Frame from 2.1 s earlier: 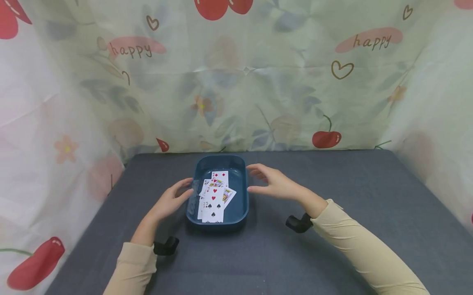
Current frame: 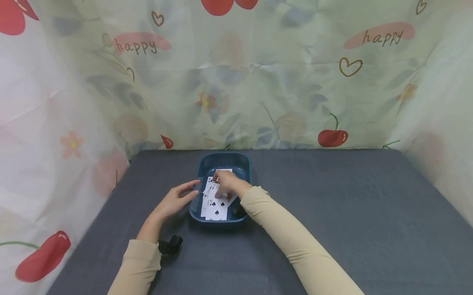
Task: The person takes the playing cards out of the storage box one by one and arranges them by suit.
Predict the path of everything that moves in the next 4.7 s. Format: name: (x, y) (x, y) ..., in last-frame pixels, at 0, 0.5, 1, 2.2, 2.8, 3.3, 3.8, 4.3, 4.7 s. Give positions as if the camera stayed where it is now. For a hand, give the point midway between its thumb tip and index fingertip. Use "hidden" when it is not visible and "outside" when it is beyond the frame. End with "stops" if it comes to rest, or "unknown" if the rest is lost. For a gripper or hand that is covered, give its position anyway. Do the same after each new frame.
three of hearts playing card: (218, 191) (219, 182) (236, 165) (267, 165) (266, 165) stops
right hand: (215, 187) (220, 168) (237, 150) (268, 152) (269, 155) (270, 155) (269, 154) (256, 154) (236, 160)

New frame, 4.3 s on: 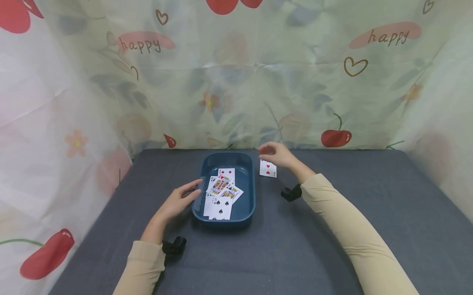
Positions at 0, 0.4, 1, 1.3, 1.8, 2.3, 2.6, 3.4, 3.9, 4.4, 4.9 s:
five of spades playing card: (220, 211) (220, 211) (220, 211) (220, 211) (220, 211) (221, 210) (221, 209) (219, 203) (220, 189) (241, 178) (257, 164)
right hand: (259, 153) (239, 160) (214, 176) (210, 179) (214, 191) (214, 199) (215, 199) (215, 186) (222, 173) (243, 161) (264, 156)

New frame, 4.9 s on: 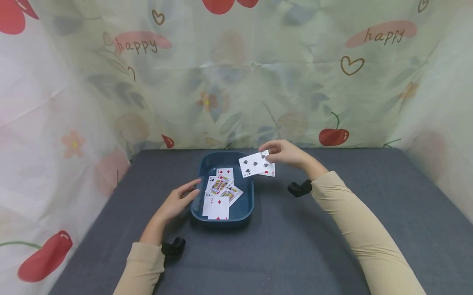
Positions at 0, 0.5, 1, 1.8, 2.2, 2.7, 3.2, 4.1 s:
five of spades playing card: (255, 164) (277, 160) (291, 163) (292, 163) (291, 164) stops
right hand: (262, 155) (281, 153) (293, 151) (291, 152) (291, 154) (289, 153) (285, 152) (246, 161)

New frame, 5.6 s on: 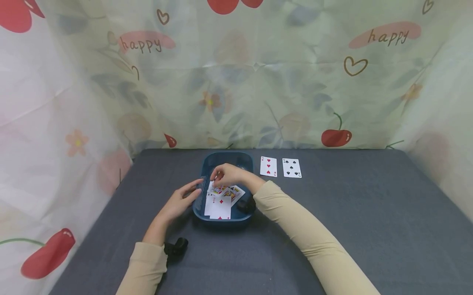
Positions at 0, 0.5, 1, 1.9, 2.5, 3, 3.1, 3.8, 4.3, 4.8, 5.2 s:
two of diamonds playing card: (220, 209) (221, 209) (220, 209) (227, 188) (240, 180) (263, 177) (268, 176) (304, 169) (320, 166) (319, 164) (315, 165)
right hand: (214, 183) (216, 197) (217, 199) (221, 174) (238, 165) (259, 162) (265, 161) (298, 156) (315, 154) stops

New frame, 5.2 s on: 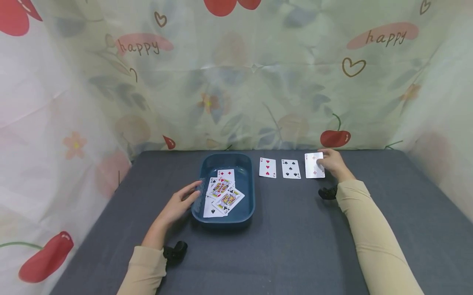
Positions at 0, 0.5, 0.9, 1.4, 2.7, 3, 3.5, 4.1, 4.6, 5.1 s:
king of clubs playing card: (228, 199) (228, 199) (228, 199) (228, 199) (228, 199) (228, 199) (228, 199) (227, 198) (226, 185) (234, 177)
right hand: (316, 156) (315, 158) (313, 158) (291, 153) (217, 175) (221, 180) (222, 188) (222, 184) (221, 173) (229, 165)

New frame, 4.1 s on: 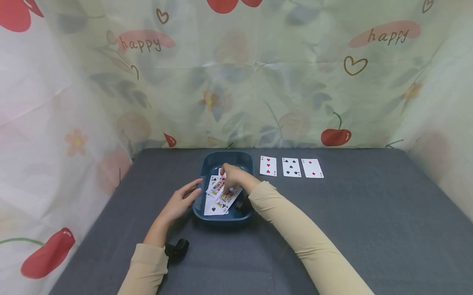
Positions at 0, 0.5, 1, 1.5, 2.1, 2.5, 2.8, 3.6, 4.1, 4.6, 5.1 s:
king of clubs playing card: (228, 196) (228, 183) (236, 175) (257, 165) (288, 160) (303, 160) (314, 160) (336, 163) (336, 165) stops
right hand: (223, 182) (222, 171) (230, 163) (251, 153) (286, 149) (302, 150) (313, 150) (337, 155) (338, 158) stops

